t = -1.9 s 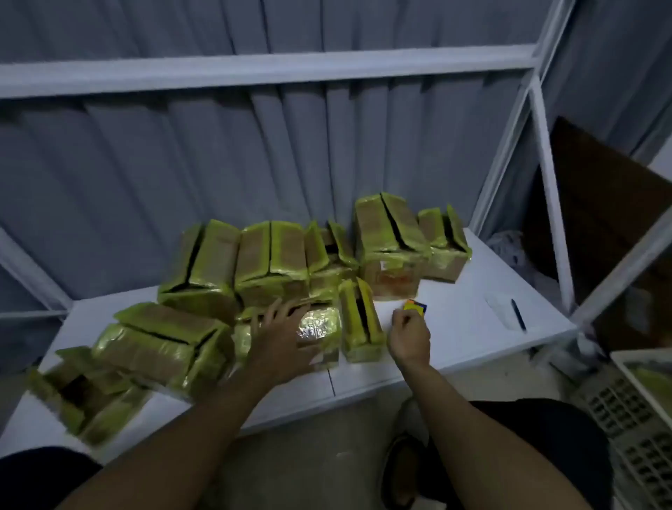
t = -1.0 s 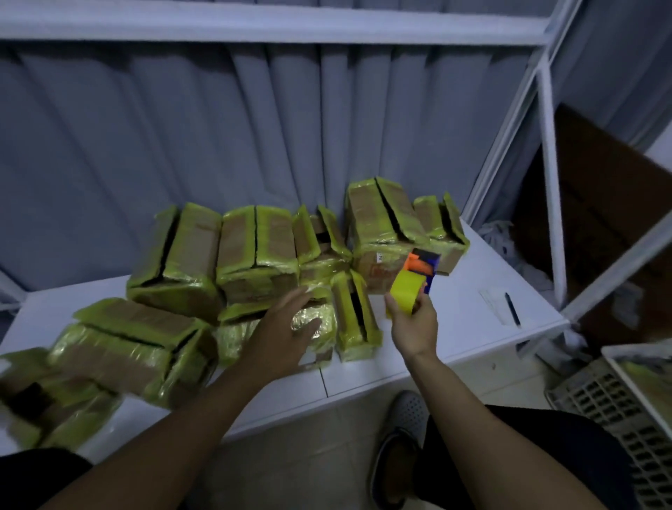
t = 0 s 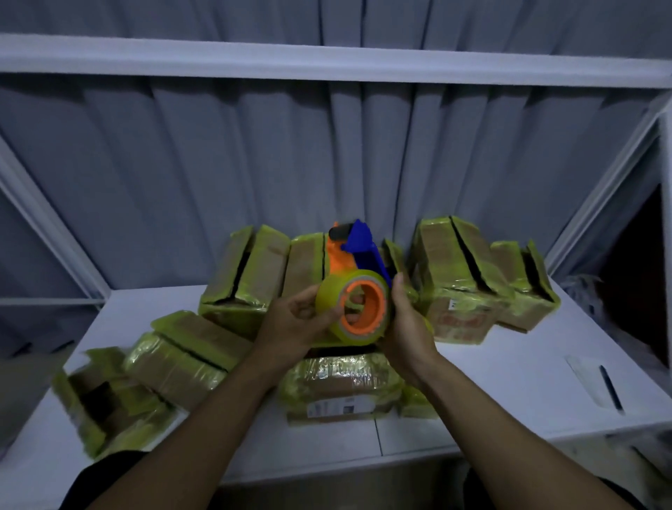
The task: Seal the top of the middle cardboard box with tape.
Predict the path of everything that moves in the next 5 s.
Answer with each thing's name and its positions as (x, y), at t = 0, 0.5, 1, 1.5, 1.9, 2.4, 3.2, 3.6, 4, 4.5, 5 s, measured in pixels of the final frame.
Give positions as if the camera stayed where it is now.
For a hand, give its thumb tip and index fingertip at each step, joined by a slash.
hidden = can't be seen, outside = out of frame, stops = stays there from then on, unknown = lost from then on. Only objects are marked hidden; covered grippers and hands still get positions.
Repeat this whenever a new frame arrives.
blue and orange tape dispenser: (355, 286) (386, 303) (385, 337) (361, 357) (373, 357) (373, 375) (382, 377) (373, 377) (370, 374) (372, 382) (366, 383)
yellow-taped cardboard box with white label: (340, 383) (346, 385) (341, 400) (348, 410) (368, 414) (367, 421) stops
left hand: (341, 311)/(339, 285) (352, 370)/(334, 327) (328, 415)/(326, 374) (327, 435)/(307, 373) (347, 429)/(323, 378) (319, 358)/(330, 365) (324, 354)/(337, 372) (319, 363)/(326, 369) (279, 372)/(287, 373) (272, 391)/(281, 395) (305, 402)/(301, 409)
right hand: (399, 275)/(359, 281) (413, 293)/(388, 294) (399, 317)/(385, 336) (359, 350)/(372, 356) (370, 346)/(391, 369) (370, 369)/(382, 386) (383, 372)/(390, 390) (371, 374)/(381, 380) (361, 371)/(383, 377) (358, 383)/(399, 384) (351, 379)/(396, 382)

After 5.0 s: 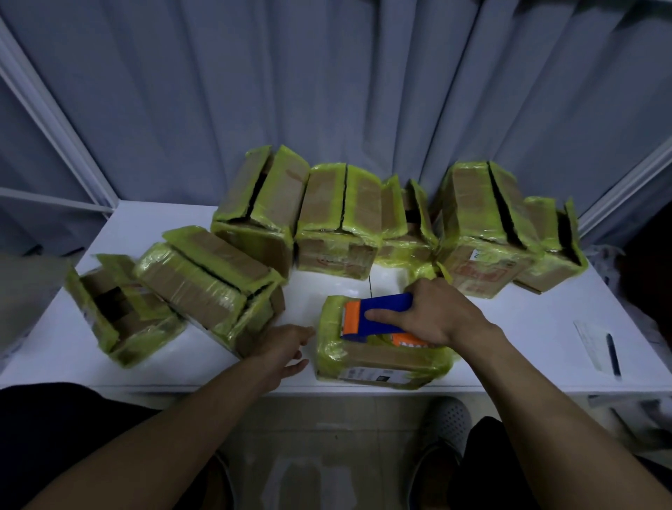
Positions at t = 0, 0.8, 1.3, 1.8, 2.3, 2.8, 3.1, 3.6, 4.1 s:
blue and orange tape dispenser: (382, 318) (391, 319) (399, 316) (434, 328) (395, 325) (421, 336) (412, 335) (414, 338) (434, 359)
yellow-taped cardboard box with white label: (383, 350) (388, 352) (392, 350) (396, 349) (363, 337) (365, 336) (354, 329) (359, 326) (365, 317)
left hand: (314, 329)/(310, 334) (331, 324)/(339, 299) (350, 346)/(338, 296) (349, 343)/(338, 295) (333, 330)/(341, 297) (346, 354)/(343, 299) (333, 346)/(336, 299) (366, 358)/(368, 302) (359, 341)/(371, 296)
right hand: (368, 311)/(411, 320) (391, 302)/(413, 310) (400, 300)/(410, 311) (435, 309)/(454, 328) (390, 307)/(408, 333) (416, 318)/(438, 339) (402, 317)/(421, 338) (407, 325)/(422, 341) (423, 341)/(441, 371)

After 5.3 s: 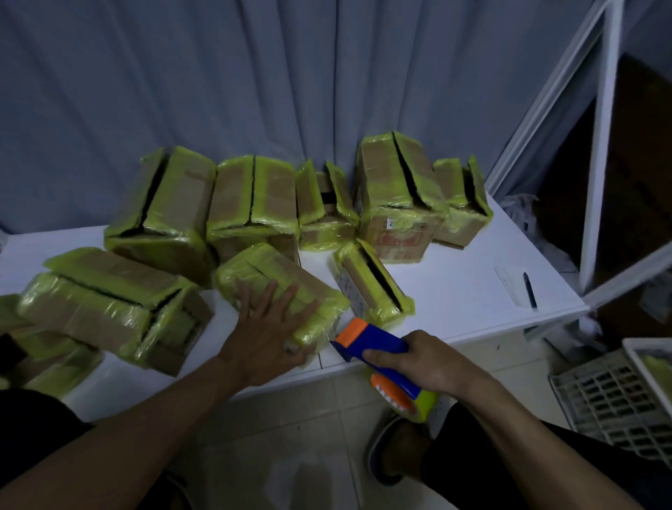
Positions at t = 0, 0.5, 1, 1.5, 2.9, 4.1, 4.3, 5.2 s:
blue and orange tape dispenser: (382, 362) (368, 362) (359, 353) (368, 379) (298, 382) (267, 343) (266, 339) (272, 334)
yellow-taped cardboard box with white label: (281, 301) (286, 297) (285, 296) (266, 297) (244, 300) stops
left hand: (313, 349)/(315, 299) (310, 341)/(322, 301) (320, 330)/(326, 300) (284, 348)/(293, 318) (238, 350)/(246, 359) (205, 344)/(209, 346) (211, 344)/(214, 347) (235, 345)/(239, 322)
right hand: (364, 351)/(394, 371) (348, 349)/(375, 369) (341, 353)/(380, 366) (355, 381)/(379, 392) (293, 402)/(313, 391) (256, 353)/(305, 337) (253, 350)/(297, 329) (258, 345)/(302, 321)

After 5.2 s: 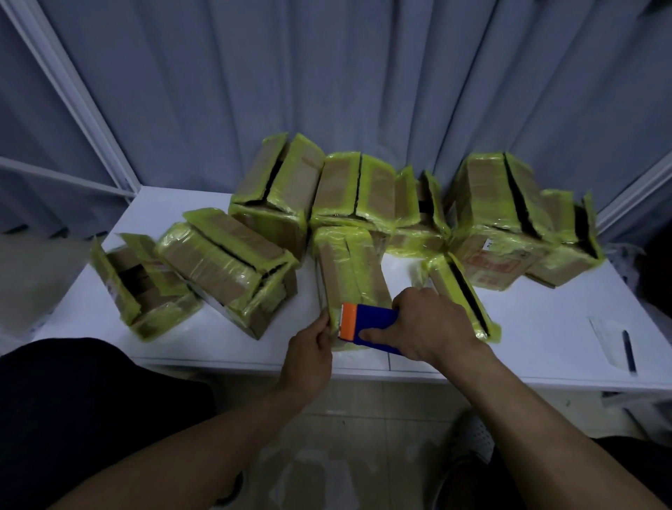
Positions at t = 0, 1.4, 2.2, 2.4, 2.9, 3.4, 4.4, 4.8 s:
blue and orange tape dispenser: (372, 325) (402, 335) (405, 342) (420, 345) (400, 343) (406, 351) (434, 366) (417, 353)
yellow-taped cardboard box with white label: (351, 284) (357, 294) (362, 291) (365, 296) (358, 289) (364, 292) stops
left hand: (326, 326)/(331, 306) (334, 343)/(340, 309) (345, 333)/(348, 313) (344, 334)/(347, 317) (345, 338)/(355, 320) (348, 331)/(355, 320) (366, 338)/(371, 323) (354, 349)/(371, 329)
right hand: (359, 331)/(400, 320) (390, 344)/(427, 332) (397, 349)/(431, 342) (413, 351)/(447, 343) (391, 348)/(425, 343) (397, 352)/(432, 357) (423, 373)/(461, 377) (405, 352)/(441, 354)

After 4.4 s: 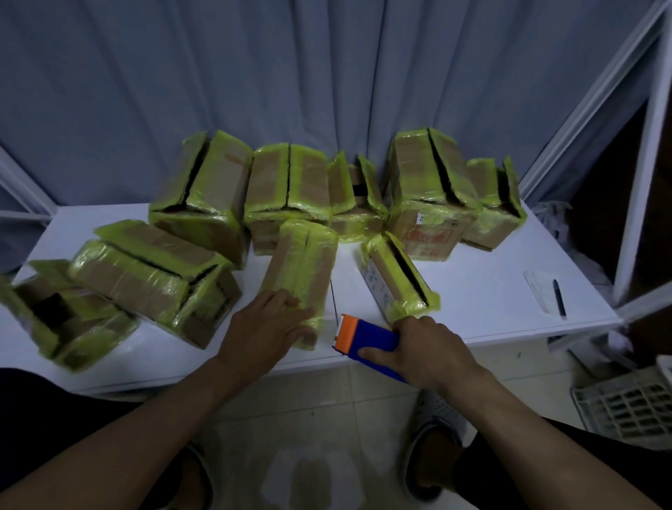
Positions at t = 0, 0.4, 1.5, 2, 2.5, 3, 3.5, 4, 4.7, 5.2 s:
blue and orange tape dispenser: (370, 343) (355, 333) (365, 327) (360, 312) (384, 301) (370, 314) (366, 312) (342, 327) (324, 335) (322, 332)
yellow-taped cardboard box with white label: (298, 280) (297, 279) (296, 281) (318, 300) (308, 281) (283, 291) (306, 289) (303, 283) stops
left hand: (305, 327)/(309, 311) (297, 340)/(310, 317) (315, 338)/(306, 311) (258, 334)/(285, 321) (349, 343)/(348, 290) (319, 352)/(310, 300) (330, 347)/(324, 295) (286, 289)/(294, 290) (275, 305)/(282, 313) (273, 308)/(273, 309)
right hand: (359, 351)/(397, 349) (343, 334)/(380, 330) (358, 327)/(392, 334) (354, 309)/(387, 331) (381, 296)/(406, 323) (372, 308)/(389, 334) (369, 305)/(384, 328) (328, 341)/(352, 342) (312, 375)/(333, 343) (310, 371)/(337, 341)

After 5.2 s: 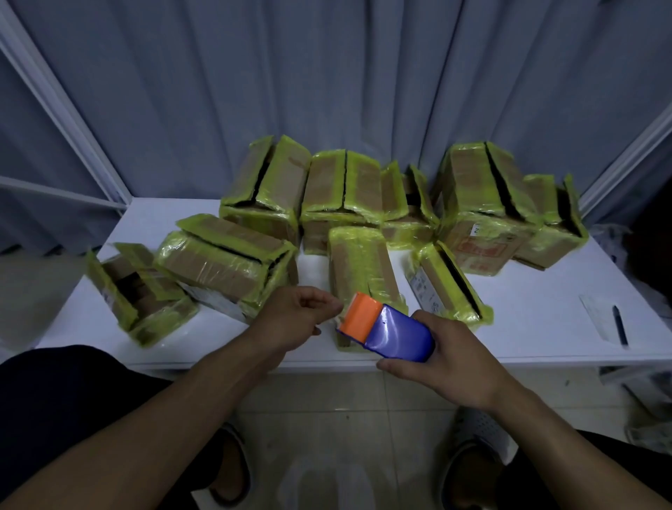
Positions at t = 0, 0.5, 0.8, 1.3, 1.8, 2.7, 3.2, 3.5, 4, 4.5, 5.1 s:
blue and orange tape dispenser: (388, 330) (405, 333) (393, 322) (380, 319) (378, 318) (383, 320) (409, 323) (405, 323) (407, 324) (427, 332) (411, 329)
yellow-taped cardboard box with white label: (363, 280) (363, 280) (363, 280) (363, 280) (362, 282) (367, 281) (369, 285) (369, 284) (373, 281) (379, 285) (366, 281)
left hand: (338, 303)/(338, 304) (310, 300)/(311, 302) (310, 307)/(313, 310) (322, 316)/(328, 315) (335, 316)/(346, 310) (347, 323)/(347, 304) (348, 325)/(346, 303) (346, 322)/(354, 302) (360, 325)/(362, 309) (360, 320)/(361, 309) (358, 333)/(370, 315)
right hand: (379, 365)/(401, 341) (399, 370)/(426, 341) (382, 330)/(423, 327) (368, 328)/(409, 306) (366, 326)/(406, 305) (369, 329)/(411, 313) (397, 333)/(441, 326) (393, 330)/(435, 321) (394, 333)/(434, 322) (414, 341)/(459, 329) (397, 337)/(443, 328)

